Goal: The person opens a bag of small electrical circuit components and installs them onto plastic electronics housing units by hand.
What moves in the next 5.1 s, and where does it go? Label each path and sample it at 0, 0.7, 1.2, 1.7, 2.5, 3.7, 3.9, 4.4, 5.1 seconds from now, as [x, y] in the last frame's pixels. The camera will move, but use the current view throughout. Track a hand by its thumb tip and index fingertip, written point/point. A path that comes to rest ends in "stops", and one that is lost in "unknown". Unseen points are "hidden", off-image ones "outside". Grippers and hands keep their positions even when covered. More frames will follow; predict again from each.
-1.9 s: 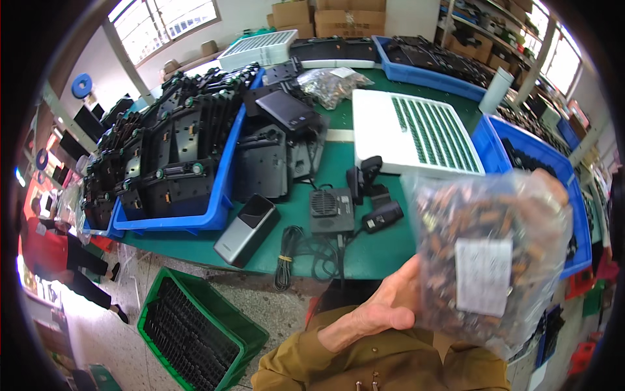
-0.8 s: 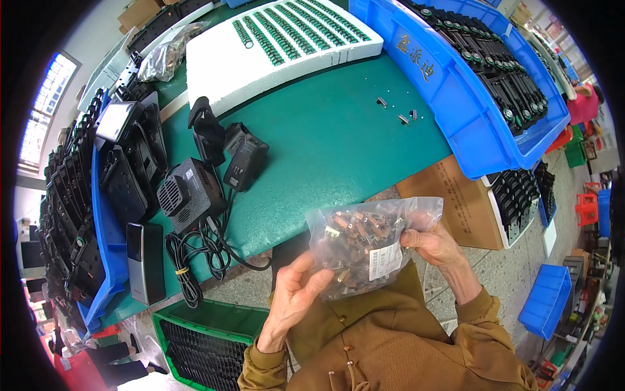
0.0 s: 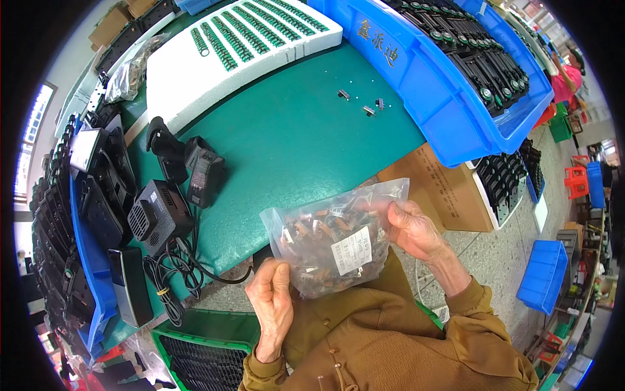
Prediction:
clear plastic bag of small components: [334, 238] [328, 223] [306, 159] [307, 166] stops
left hand: [285, 263]/[287, 266] [262, 267]/[277, 272] [240, 175]/[239, 167] [236, 238]/[223, 202] [272, 291]/[268, 273] [301, 288]/[306, 271] [303, 286]/[308, 269] [316, 285]/[321, 269] [341, 276]/[348, 257]
right hand: [393, 207]/[358, 207] [396, 181]/[381, 182] [348, 104]/[336, 104] [399, 164]/[399, 144] [392, 268]/[393, 271] unknown

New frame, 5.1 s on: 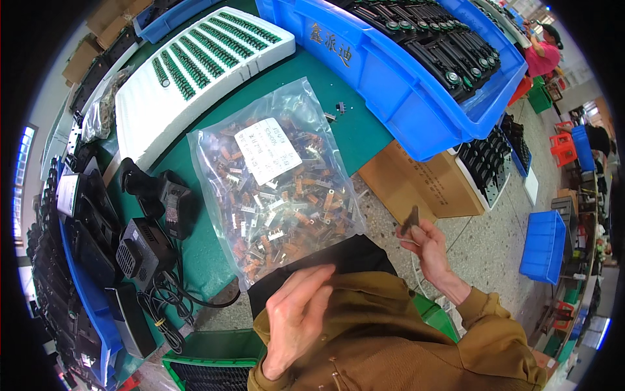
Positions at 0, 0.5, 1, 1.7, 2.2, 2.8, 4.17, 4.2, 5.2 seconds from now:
clear plastic bag of small components: [276, 186] [276, 186] [276, 186] [271, 174] [266, 191] [272, 189] [281, 188] stops
flat metal cutting blade: [410, 223] [377, 243] [372, 273] [390, 211] [374, 204] [348, 133] hidden hidden [288, 80]
left hand: [326, 287]/[330, 268] [361, 265]/[359, 262] [347, 278]/[348, 278] [350, 241]/[351, 201] [280, 103]/[272, 88] [279, 101]/[275, 95] [281, 105]/[281, 101] [280, 105]/[280, 101] [279, 97]/[277, 99]
right hand: [410, 232]/[403, 229] [376, 251]/[364, 246] [383, 277]/[371, 270] [396, 226]/[379, 224] [380, 210]/[364, 208] [357, 156]/[347, 154] [298, 104]/[307, 104] [302, 107]/[311, 107] [293, 84]/[301, 97]

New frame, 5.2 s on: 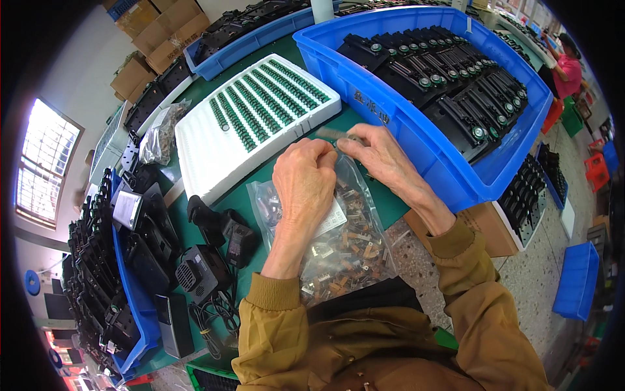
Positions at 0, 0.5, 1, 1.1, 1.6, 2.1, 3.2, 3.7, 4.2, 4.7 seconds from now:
clear plastic bag of small components: [327, 233] [326, 225] [323, 221] [321, 222] [320, 222] [321, 224] stops
flat metal cutting blade: [340, 137] [321, 131] [328, 127] [333, 130] [323, 151] [326, 152] hidden [338, 149] [322, 137] [315, 132]
left hand: [332, 154]/[331, 155] [321, 149]/[321, 150] [306, 148]/[303, 149] [306, 150]/[302, 148] [306, 151]/[304, 149] [310, 151]/[309, 152] [315, 150]/[314, 151] [312, 147]/[309, 146] [309, 150]/[307, 149] [313, 153]/[309, 152]
right hand: [344, 142]/[351, 153] [323, 137]/[325, 147] [339, 128]/[340, 137] [345, 133]/[347, 139] [334, 155]/[348, 159] [339, 163]/[345, 162] [331, 158]/[338, 159] [344, 155]/[356, 159] [324, 137]/[335, 161] [312, 138]/[316, 150]

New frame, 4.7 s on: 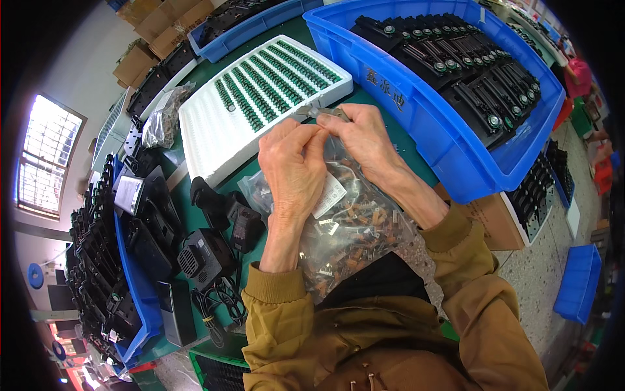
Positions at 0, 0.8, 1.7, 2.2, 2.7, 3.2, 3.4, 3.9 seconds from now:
flat metal cutting blade: [323, 113] [329, 126] hidden hidden hidden [348, 104] [341, 117] [328, 111]
left hand: [321, 135]/[317, 134] [310, 129]/[306, 131] [315, 130]/[314, 134] [316, 130]/[314, 134] [311, 127]/[309, 130] [310, 128]/[307, 132] [311, 128]/[307, 131] [320, 135]/[313, 130]
right hand: [320, 119]/[324, 132] [345, 130]/[351, 134] [337, 139]/[344, 137] [336, 140]/[343, 138] [343, 145]/[349, 145] [355, 129]/[365, 134] [342, 121]/[360, 140] [326, 116]/[323, 127]

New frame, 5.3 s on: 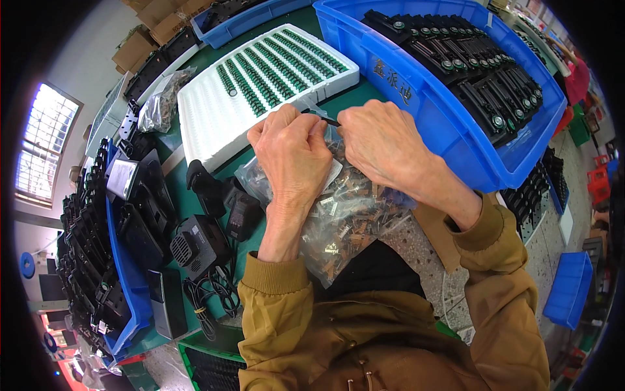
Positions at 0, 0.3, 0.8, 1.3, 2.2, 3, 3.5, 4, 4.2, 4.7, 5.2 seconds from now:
flat metal cutting blade: [330, 121] [333, 123] [337, 127] [339, 130] [333, 101] [325, 90] [351, 88] [352, 124] [345, 130] stops
left hand: [319, 126]/[316, 127] [318, 128]/[316, 127] [321, 127]/[317, 126] [321, 127]/[320, 127] [324, 124]/[319, 129] [322, 131]/[320, 130] [328, 138]/[326, 135] [323, 137]/[322, 135] stops
right hand: [354, 138]/[359, 137] [335, 128]/[344, 126] [347, 135]/[353, 132] [352, 135]/[360, 134] [328, 110]/[348, 133] [319, 96]/[320, 111] [353, 96]/[353, 107] [363, 132]/[377, 139] [371, 144]/[375, 146] [341, 139]/[348, 139] [348, 139]/[354, 141]

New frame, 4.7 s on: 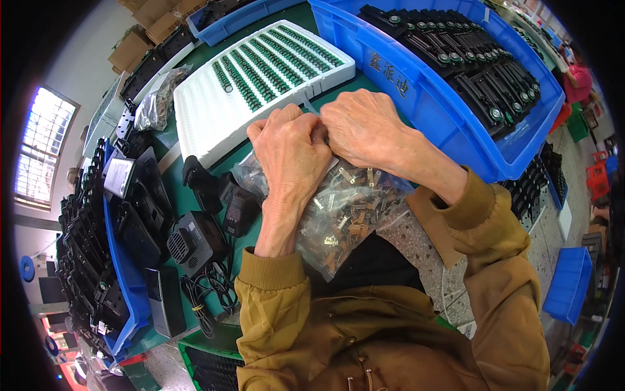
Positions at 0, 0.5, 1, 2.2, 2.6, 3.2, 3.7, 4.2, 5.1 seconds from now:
flat metal cutting blade: [340, 125] [340, 126] [340, 127] [326, 86] [332, 72] [412, 140] [405, 155] [419, 198] [407, 203]
left hand: [318, 130]/[316, 131] [317, 131]/[316, 131] [317, 129]/[316, 129] [318, 130]/[315, 128] [321, 132]/[316, 134] [311, 129]/[305, 126] [293, 122]/[284, 116] [284, 130]/[274, 126] [304, 274]/[322, 291]
right hand: [337, 134]/[344, 133] [343, 133]/[349, 135] [358, 137]/[369, 138] [322, 91]/[322, 103] [321, 82]/[322, 95] [398, 147]/[394, 149] [391, 166]/[389, 170] [401, 211]/[402, 191] [396, 215]/[388, 200]

